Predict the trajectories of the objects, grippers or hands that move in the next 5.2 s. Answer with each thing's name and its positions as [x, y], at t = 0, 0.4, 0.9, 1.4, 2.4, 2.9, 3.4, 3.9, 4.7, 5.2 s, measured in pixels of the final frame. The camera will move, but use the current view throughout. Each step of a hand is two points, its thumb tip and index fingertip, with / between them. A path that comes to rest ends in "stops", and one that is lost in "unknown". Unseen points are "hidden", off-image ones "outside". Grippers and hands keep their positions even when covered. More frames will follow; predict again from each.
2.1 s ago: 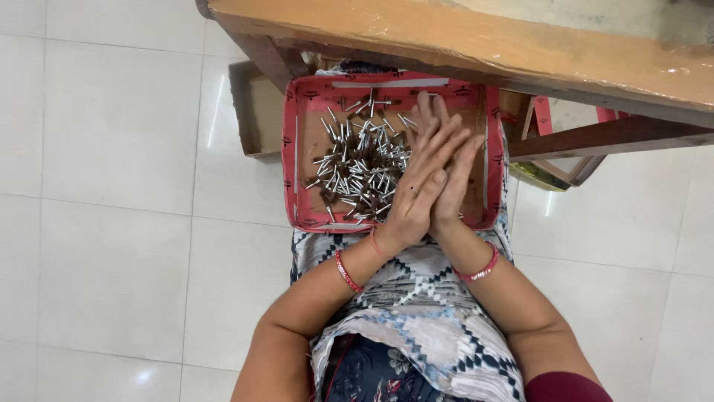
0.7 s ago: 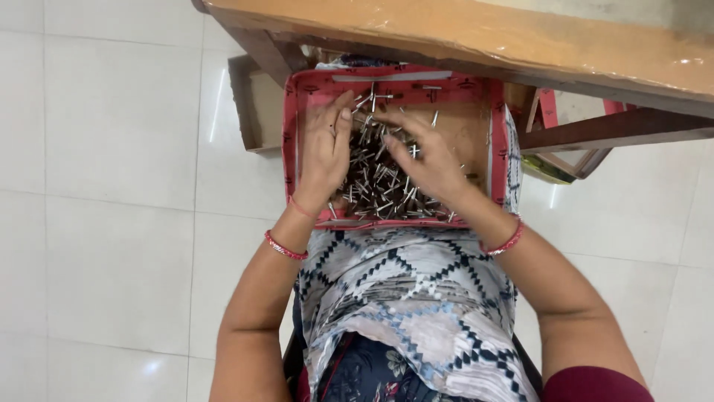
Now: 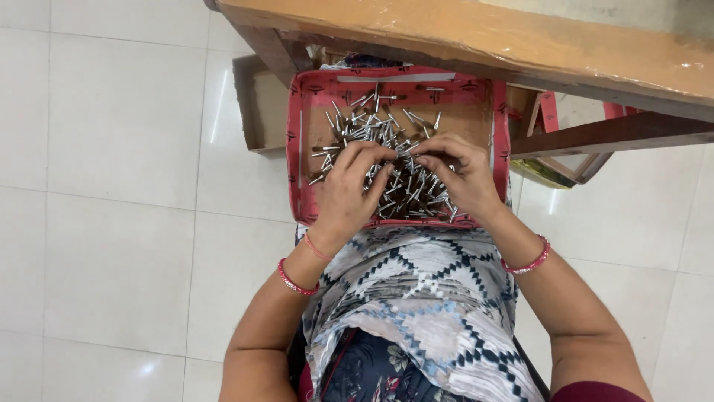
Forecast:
single brown brush head with silver ferrule: hidden [409, 168] [397, 186] outside hidden hidden hidden hidden hidden hidden
left hand: [388, 168]/[390, 154] [404, 175]/[399, 149] [394, 193]/[385, 154] [399, 114]/[400, 105] outside outside outside outside [393, 24]/[408, 20] outside
right hand: [422, 161]/[415, 152] [420, 172]/[419, 162] [412, 195]/[406, 186] outside outside outside outside outside outside outside

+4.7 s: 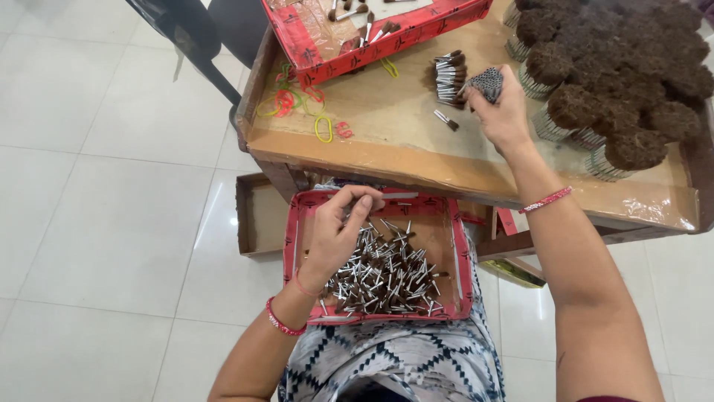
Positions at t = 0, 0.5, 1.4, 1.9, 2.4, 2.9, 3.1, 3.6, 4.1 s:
bundle of brown brush heads with silver ferrules: [484, 85] [473, 129] [403, 272] [394, 251] [396, 246] hidden hidden hidden hidden
left hand: [368, 199]/[378, 197] [436, 130]/[444, 112] [398, 296]/[416, 262] [363, 223]/[381, 213] [365, 209]/[384, 207] [419, 234]/[418, 214] [410, 222]/[406, 204] [421, 220]/[416, 200] [422, 221]/[417, 203]
right hand: [466, 93]/[482, 83] [457, 126]/[455, 116] [388, 271]/[382, 256] [408, 241]/[381, 239] [405, 238]/[387, 230] [418, 232]/[403, 224] [419, 233]/[406, 222] [432, 231]/[417, 220] [431, 231]/[418, 222]

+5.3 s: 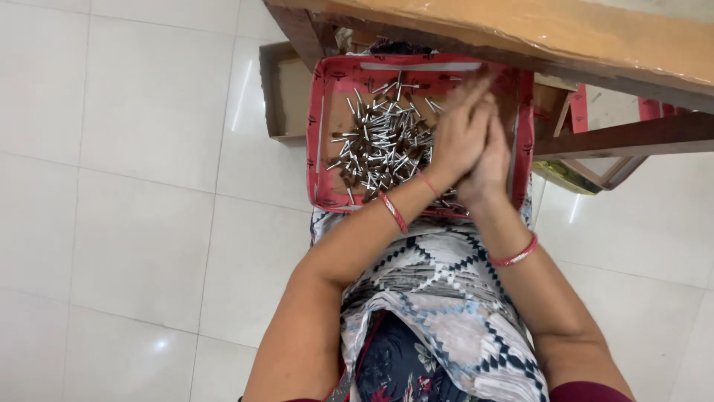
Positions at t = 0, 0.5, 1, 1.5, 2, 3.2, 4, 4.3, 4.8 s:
left hand: [487, 101]/[492, 74] [492, 119]/[488, 91] [498, 122]/[500, 95] [507, 128]/[506, 95] [509, 129]/[512, 99] [480, 95]/[477, 68] [477, 98]/[479, 74] [489, 109]/[491, 85] [498, 111]/[502, 89]
right hand: [504, 115]/[482, 89] [497, 120]/[480, 99] [509, 129]/[494, 100] [514, 116]/[491, 93] [511, 113]/[497, 90] [492, 117]/[472, 100] [482, 116]/[455, 105] [485, 110]/[464, 92] [493, 122]/[470, 94]

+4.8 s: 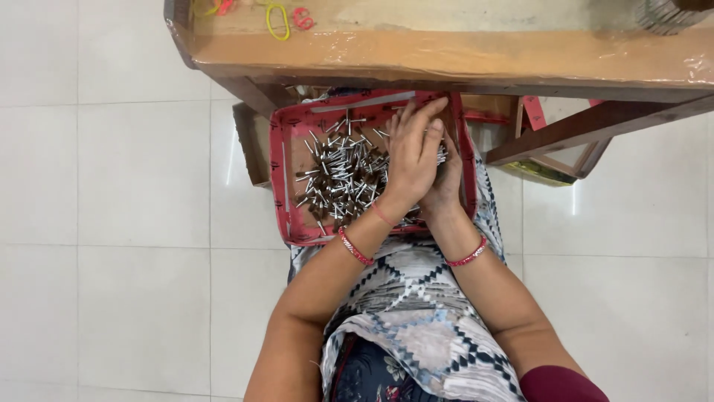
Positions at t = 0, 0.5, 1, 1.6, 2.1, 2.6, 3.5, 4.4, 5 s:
bundle of brown brush heads with silver ferrules: [440, 154] [421, 151] [418, 151] [408, 155] [394, 164] [392, 163] stops
left hand: [438, 122]/[441, 101] [402, 177]/[401, 168] [394, 171]/[393, 164] [401, 171]/[389, 168] [362, 138]/[371, 118] [361, 139]/[367, 122] [359, 138]/[368, 121] [367, 152]/[371, 132] [351, 135]/[364, 116]
right hand: [444, 131]/[418, 110] [441, 127]/[423, 114] [450, 128]/[416, 122] [431, 130]/[408, 127] [410, 139]/[394, 138] [411, 139]/[390, 133] [410, 137]/[383, 129] [409, 140]/[386, 138] [408, 136]/[387, 139]

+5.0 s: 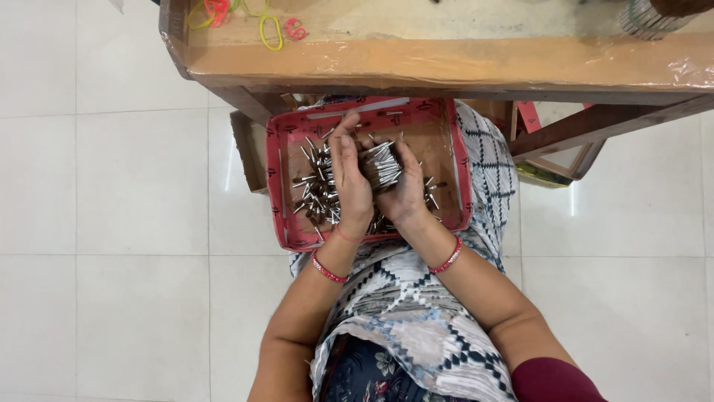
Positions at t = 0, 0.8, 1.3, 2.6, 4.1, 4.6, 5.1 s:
left hand: [342, 138]/[356, 119] [420, 136]/[422, 109] [425, 131]/[429, 106] [430, 145]/[428, 119] [413, 115]/[407, 91] [402, 108]/[398, 88] [413, 117]/[414, 98]
right hand: [400, 139]/[379, 142] [426, 121]/[402, 114] [429, 127]/[415, 116] [429, 127]/[408, 118] [429, 131]/[416, 122] [424, 134]/[412, 122] [433, 139]/[419, 122]

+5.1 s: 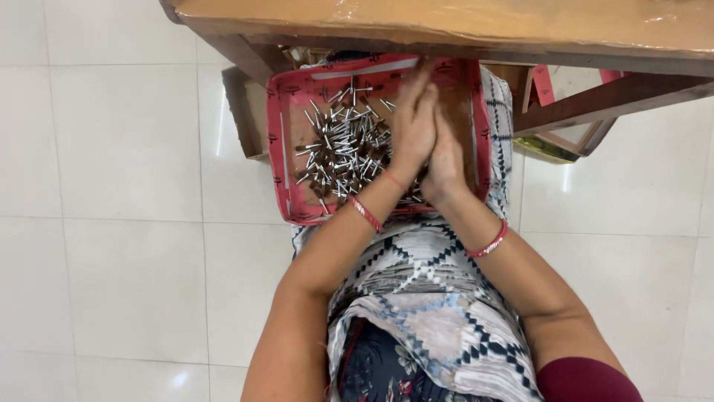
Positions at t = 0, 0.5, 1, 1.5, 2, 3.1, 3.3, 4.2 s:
left hand: [433, 86]/[434, 63] [460, 107]/[460, 76] [452, 112]/[463, 86] [454, 122]/[457, 91] [449, 116]/[452, 84] [455, 119]/[468, 92] [443, 110]/[460, 84] [450, 119]/[463, 94]
right hand: [453, 112]/[436, 92] [460, 114]/[445, 86] [433, 112]/[421, 100] [440, 105]/[421, 93] [451, 100]/[423, 93] [473, 96]/[442, 87] [470, 99]/[451, 88] [469, 111]/[429, 87]

